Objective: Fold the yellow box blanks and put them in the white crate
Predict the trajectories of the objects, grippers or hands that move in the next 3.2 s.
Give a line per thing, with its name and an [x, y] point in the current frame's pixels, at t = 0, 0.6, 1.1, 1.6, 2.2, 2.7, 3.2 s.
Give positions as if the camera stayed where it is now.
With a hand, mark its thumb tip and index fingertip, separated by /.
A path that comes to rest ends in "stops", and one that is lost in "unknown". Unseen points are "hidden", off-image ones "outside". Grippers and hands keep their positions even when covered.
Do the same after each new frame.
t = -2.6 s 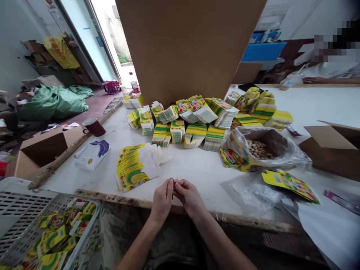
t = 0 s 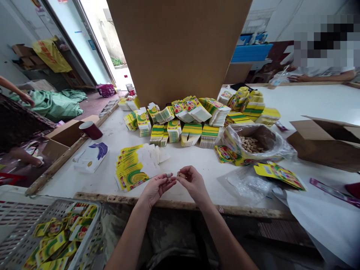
peanut in its shell: [182, 175] [209, 234] hidden hidden hidden hidden hidden
right hand: [177, 177]/[181, 173] [210, 237]/[210, 229] [233, 198]/[233, 196] [221, 253]/[216, 247] [240, 135]/[243, 134] [233, 133]/[237, 133] [232, 129]/[230, 132]

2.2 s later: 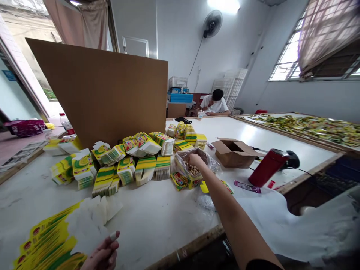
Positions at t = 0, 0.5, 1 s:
right hand: [186, 161]/[188, 159] [182, 159]/[184, 158] [175, 160]/[175, 162]

